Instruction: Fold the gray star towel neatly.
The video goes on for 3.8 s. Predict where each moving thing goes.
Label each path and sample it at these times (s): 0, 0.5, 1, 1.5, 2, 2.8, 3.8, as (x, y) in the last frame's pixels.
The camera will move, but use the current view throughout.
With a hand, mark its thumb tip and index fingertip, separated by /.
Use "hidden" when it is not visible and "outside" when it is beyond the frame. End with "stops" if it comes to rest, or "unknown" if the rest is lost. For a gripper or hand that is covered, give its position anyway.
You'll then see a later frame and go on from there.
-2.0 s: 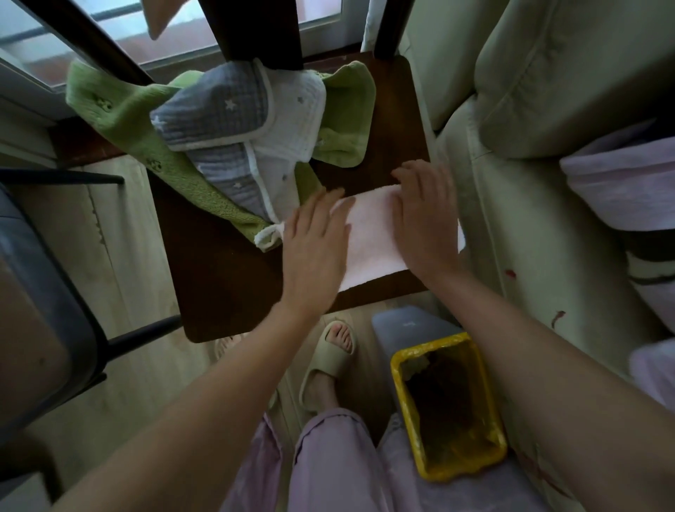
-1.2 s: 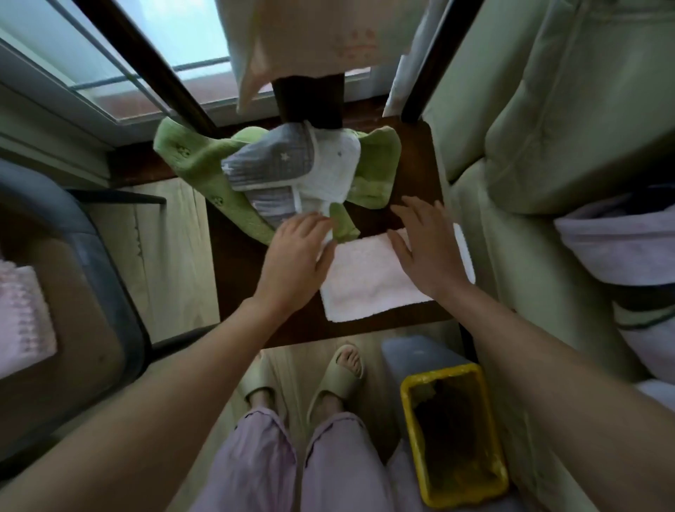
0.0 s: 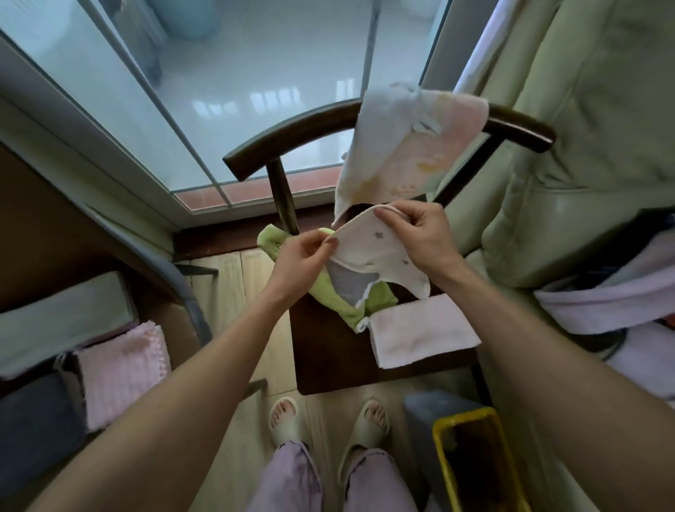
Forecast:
gray and white star towel: (371, 253) (385, 288) (370, 308) (365, 294) (366, 314) (363, 320) (418, 311)
left hand: (335, 239)/(343, 245) (344, 261)/(339, 278) (331, 269)/(330, 275) (324, 255)/(315, 271) (316, 306)/(313, 301) (313, 302)/(308, 309) (360, 292)/(354, 304)
right hand: (376, 210)/(373, 222) (451, 239)/(445, 258) (418, 269)/(418, 270) (406, 247)/(405, 252) (413, 299)/(413, 293) (409, 289)/(415, 292) (475, 275)/(474, 287)

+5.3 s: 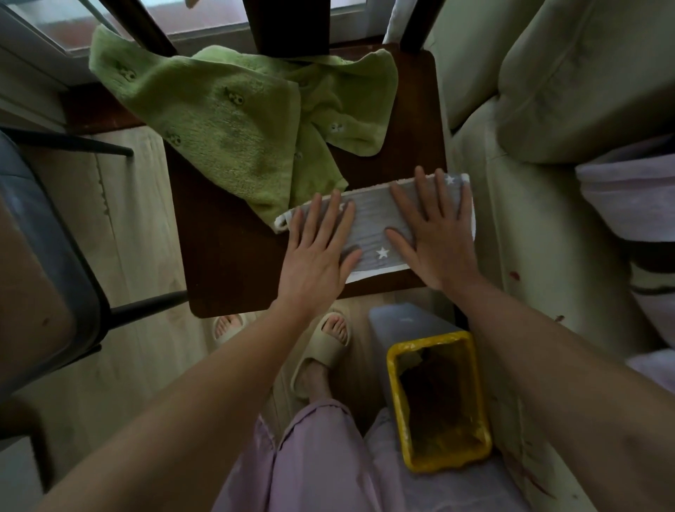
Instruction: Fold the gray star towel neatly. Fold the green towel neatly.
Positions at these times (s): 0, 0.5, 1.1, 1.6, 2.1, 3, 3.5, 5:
green towel: (258, 121) (258, 121) (250, 121) (85, 67) hidden hidden hidden hidden
left hand: (358, 249)/(346, 206) (229, 174)/(237, 171) (49, 88)/(85, 99) outside unknown
right hand: (389, 228)/(398, 185) (319, 157)/(325, 145) (238, 107)/(307, 116) outside unknown

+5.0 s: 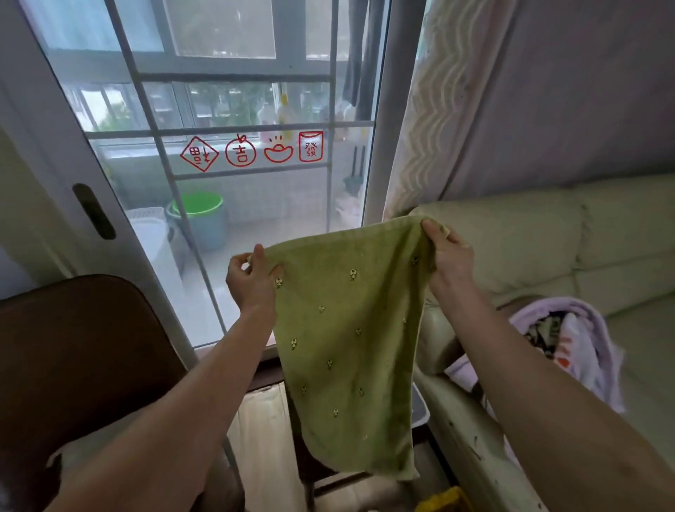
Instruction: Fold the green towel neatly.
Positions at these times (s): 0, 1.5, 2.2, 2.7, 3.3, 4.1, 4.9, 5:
green towel: (351, 343) (346, 402) (346, 393) (343, 389) (338, 388) (345, 334) (356, 292) (357, 287)
left hand: (258, 247)/(259, 257) (312, 445)/(300, 444) (367, 397)/(373, 403) (352, 406)/(356, 405) (330, 398)/(349, 398) (338, 310)/(338, 304) (315, 278)/(318, 269) (325, 265)/(327, 264)
right hand: (418, 224)/(420, 224) (395, 420)/(401, 414) (393, 387)/(385, 396) (360, 408)/(362, 407) (354, 403)/(350, 390) (371, 293)/(371, 289) (356, 241)/(371, 246) (361, 236)/(373, 239)

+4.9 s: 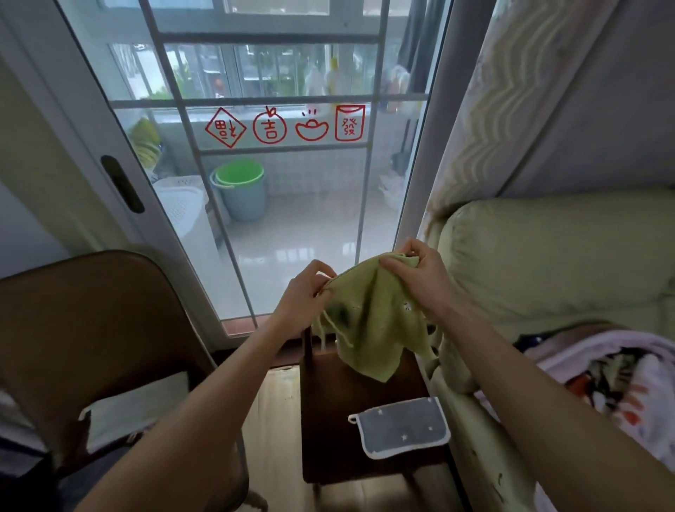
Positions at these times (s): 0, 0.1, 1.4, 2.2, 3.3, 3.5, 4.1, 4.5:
green towel: (374, 315) (376, 309) (378, 351) (378, 353) (369, 405) (370, 388) (364, 398) (363, 405)
left hand: (329, 290)/(334, 280) (341, 277)/(344, 276) (331, 303)/(334, 302) (309, 299)/(307, 299) (330, 366)/(318, 377) (320, 360)/(321, 358) (327, 400)/(329, 395) (331, 432)/(329, 427)
right hand: (381, 253)/(399, 262) (389, 248)/(403, 253) (394, 285)/(390, 284) (434, 294)/(434, 294) (410, 344)/(409, 342) (407, 342)/(407, 338) (410, 396)/(404, 391) (411, 422)/(408, 419)

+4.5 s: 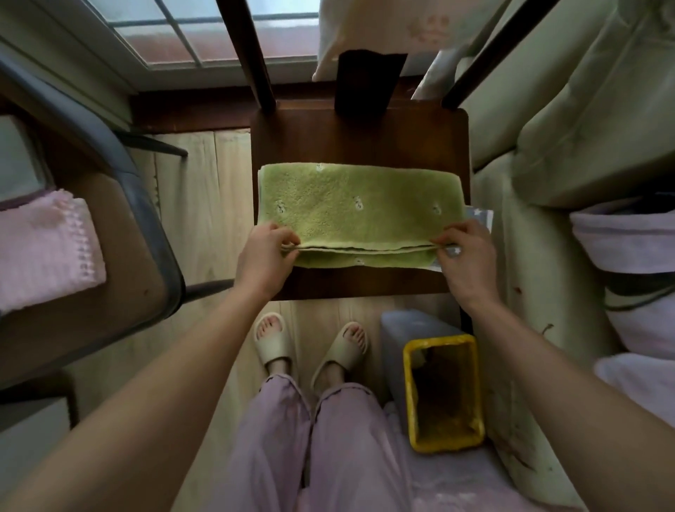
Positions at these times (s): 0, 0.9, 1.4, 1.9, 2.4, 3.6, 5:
green towel: (361, 213) (359, 211) (360, 210) (362, 215) (366, 215) (366, 221) (332, 194)
left hand: (300, 249)/(298, 242) (403, 206)/(401, 215) (407, 208)/(405, 221) (423, 223)/(418, 234) (427, 235)/(428, 234) (258, 242)/(265, 246) (239, 168)/(237, 176)
right hand: (439, 249)/(434, 244) (456, 217)/(439, 213) (465, 203)/(438, 224) (451, 256)/(455, 254) (469, 256)/(458, 263) (306, 263)/(303, 248) (325, 239)/(324, 227)

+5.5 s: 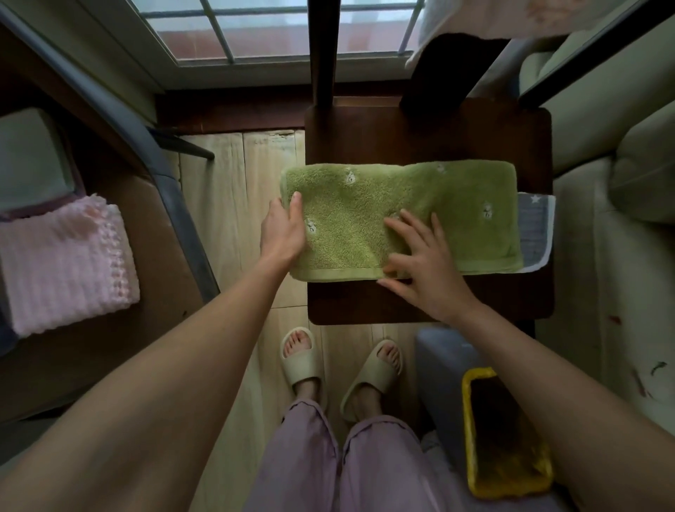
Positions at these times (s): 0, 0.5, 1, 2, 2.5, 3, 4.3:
green towel: (401, 220) (401, 213) (426, 214) (457, 211) (451, 218) (457, 215) (474, 206)
left hand: (296, 191)/(294, 202) (288, 179)/(292, 192) (371, 163)/(372, 170) (446, 158)/(428, 157) (436, 160)/(400, 182) (449, 151)/(411, 171) (447, 261)/(451, 217)
right hand: (380, 278)/(391, 278) (378, 216)/(383, 177) (498, 190)/(467, 186) (519, 182)/(506, 177) (499, 190)/(503, 145) (516, 171)/(511, 174) (466, 216)/(471, 179)

